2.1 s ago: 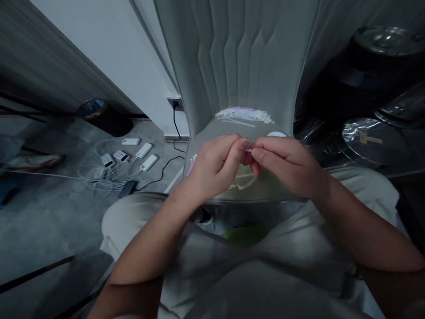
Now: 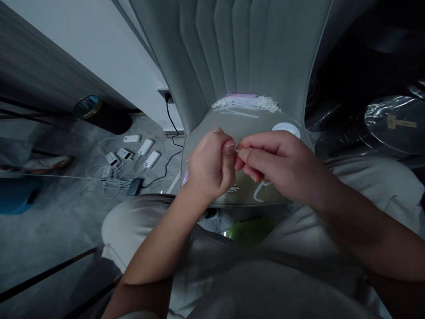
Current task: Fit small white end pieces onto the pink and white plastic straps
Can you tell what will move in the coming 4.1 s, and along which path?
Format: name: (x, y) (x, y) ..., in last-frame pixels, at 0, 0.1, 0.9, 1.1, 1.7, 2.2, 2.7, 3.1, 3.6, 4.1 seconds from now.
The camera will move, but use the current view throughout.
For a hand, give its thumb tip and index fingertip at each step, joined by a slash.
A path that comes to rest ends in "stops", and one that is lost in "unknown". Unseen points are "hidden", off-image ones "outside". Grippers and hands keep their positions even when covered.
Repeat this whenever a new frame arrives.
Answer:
pink and white plastic strap: (262, 184) (263, 184) (259, 174) (263, 175) (272, 181) (274, 183) (250, 137) (247, 147) (266, 174) (250, 166)
small white end piece: hidden hidden (237, 139) (238, 138) (241, 146) (244, 143) (241, 137) (240, 148) (241, 147) (228, 144)
left hand: (230, 146)/(232, 153) (232, 146)/(234, 152) (231, 136)/(235, 144) (239, 142)/(249, 139) (240, 151)/(254, 144) (244, 152)/(252, 145) (242, 150)/(254, 132) (238, 154)/(250, 144) (240, 151)/(250, 147) (235, 149)/(233, 147)
right hand: (243, 157)/(245, 174) (244, 156)/(245, 172) (243, 148)/(242, 165) (246, 145)/(244, 166) (248, 153)/(258, 172) (249, 147)/(262, 169) (252, 143)/(255, 168) (247, 149)/(252, 172) (248, 151)/(254, 171) (244, 154)/(246, 170)

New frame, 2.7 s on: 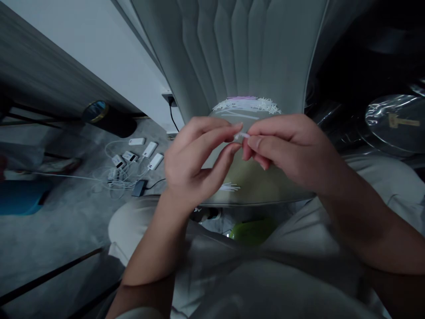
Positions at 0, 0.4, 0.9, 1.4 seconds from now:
pink and white plastic strap: (246, 136) (243, 146) (262, 171) (247, 163)
small white end piece: (238, 136) (237, 146) (238, 145) (225, 142)
left hand: (239, 148)/(248, 131) (236, 153)/(246, 143) (237, 150)/(246, 145) (231, 147)/(231, 146)
right hand: (249, 142)/(251, 165) (244, 148)/(249, 169) (245, 149)/(251, 168) (241, 152)/(243, 167)

